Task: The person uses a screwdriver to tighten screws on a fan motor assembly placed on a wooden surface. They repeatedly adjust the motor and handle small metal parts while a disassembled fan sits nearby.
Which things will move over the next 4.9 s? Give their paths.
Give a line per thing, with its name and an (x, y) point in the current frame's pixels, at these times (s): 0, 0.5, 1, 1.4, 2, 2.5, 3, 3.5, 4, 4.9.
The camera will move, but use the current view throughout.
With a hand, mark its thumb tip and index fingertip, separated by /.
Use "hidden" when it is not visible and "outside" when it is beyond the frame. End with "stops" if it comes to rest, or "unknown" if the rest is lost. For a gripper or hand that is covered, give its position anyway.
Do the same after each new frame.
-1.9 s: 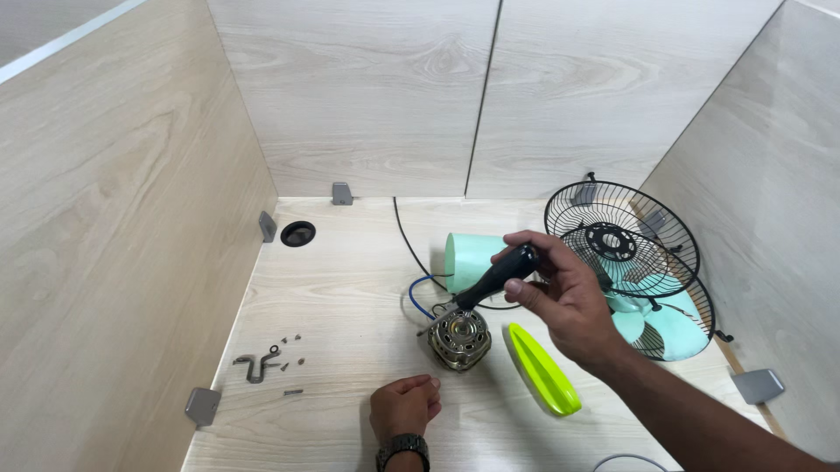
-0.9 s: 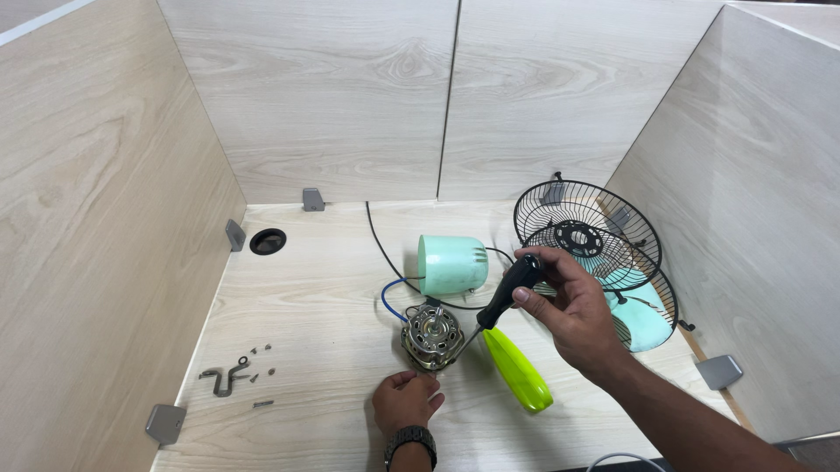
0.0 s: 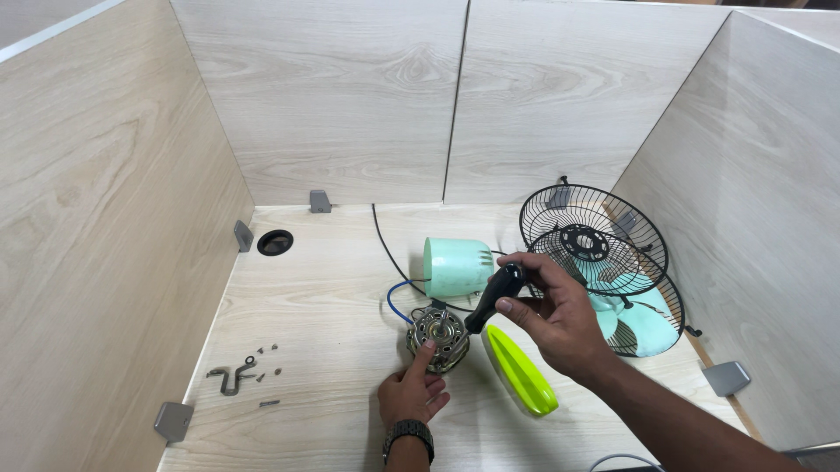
black-handled screwdriver: (487, 304) (471, 309) (466, 314) (455, 310) (455, 309) (454, 309) (454, 310) (452, 309) (442, 312) (445, 312)
right hand: (501, 308)/(502, 266) (479, 318)/(477, 278) (470, 324)/(464, 277) (460, 320)/(450, 266) (453, 322)/(446, 278) (462, 315)/(453, 279) (459, 320)/(451, 280) (447, 321)/(441, 285) (447, 314)/(433, 282) (451, 318)/(440, 285)

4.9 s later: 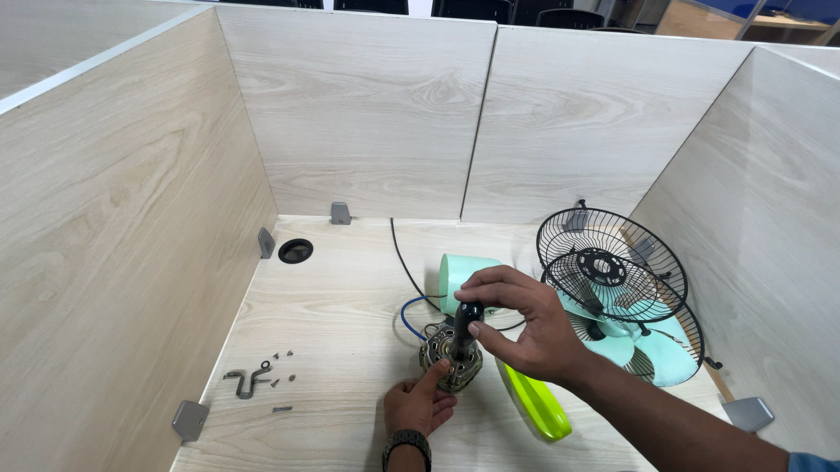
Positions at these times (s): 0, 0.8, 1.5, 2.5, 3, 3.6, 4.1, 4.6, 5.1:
right hand: (470, 332)/(461, 300) (464, 337)/(447, 312) (454, 333)/(451, 302) (468, 344)/(450, 315) (459, 340)/(447, 305) (464, 338)/(454, 300) (469, 334)/(452, 299) (455, 343)/(461, 315) (458, 340)/(448, 310)

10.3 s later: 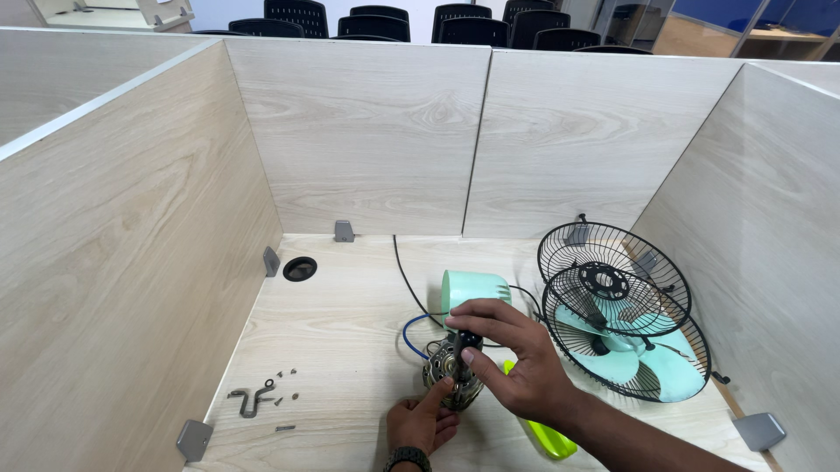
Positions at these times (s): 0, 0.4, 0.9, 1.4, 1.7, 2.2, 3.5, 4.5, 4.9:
right hand: (467, 359)/(452, 327) (467, 359)/(449, 332) (453, 364)/(447, 336) (468, 366)/(449, 331) (454, 367)/(447, 332) (465, 360)/(448, 327) (446, 360)/(438, 324) (461, 353)/(441, 313) (456, 356)/(445, 316)

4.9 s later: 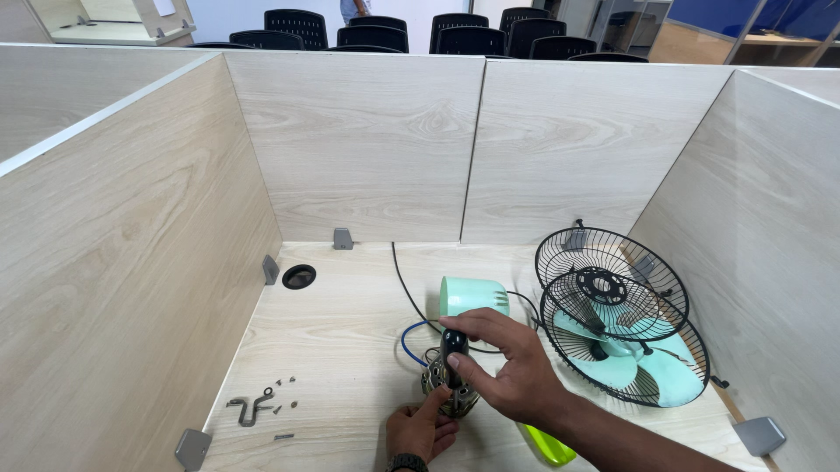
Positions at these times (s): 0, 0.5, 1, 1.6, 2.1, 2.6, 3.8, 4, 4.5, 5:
right hand: (451, 364)/(441, 323) (463, 370)/(442, 332) (451, 372)/(440, 339) (443, 378)/(431, 344) (451, 372)/(440, 336) (452, 375)/(446, 337) (462, 366)/(448, 341) (455, 369)/(447, 343) (462, 370)/(443, 343) (455, 373)/(440, 339)

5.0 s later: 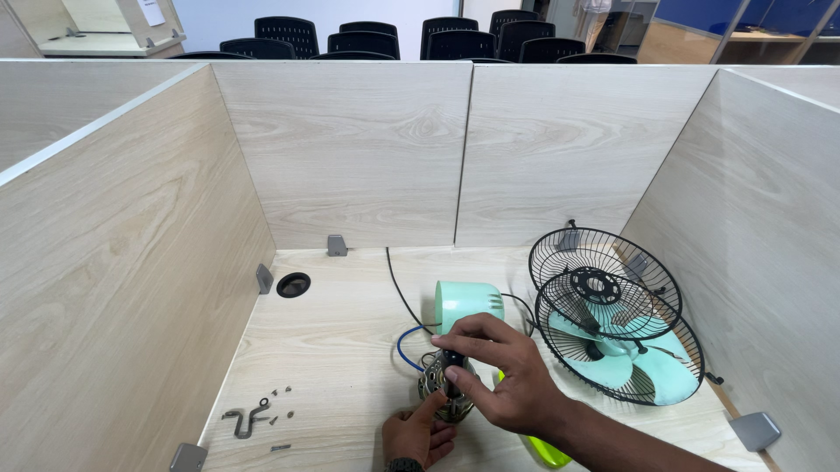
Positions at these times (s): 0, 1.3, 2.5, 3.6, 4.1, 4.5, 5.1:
black-handled screwdriver: (451, 366) (452, 365) (455, 365) (457, 378) (455, 378) (470, 359) (474, 356)
right hand: (450, 377)/(434, 344) (442, 382)/(434, 346) (459, 379)/(437, 346) (452, 389)/(441, 357) (458, 395)/(441, 356) (462, 374)/(459, 334) (468, 371)/(466, 326)

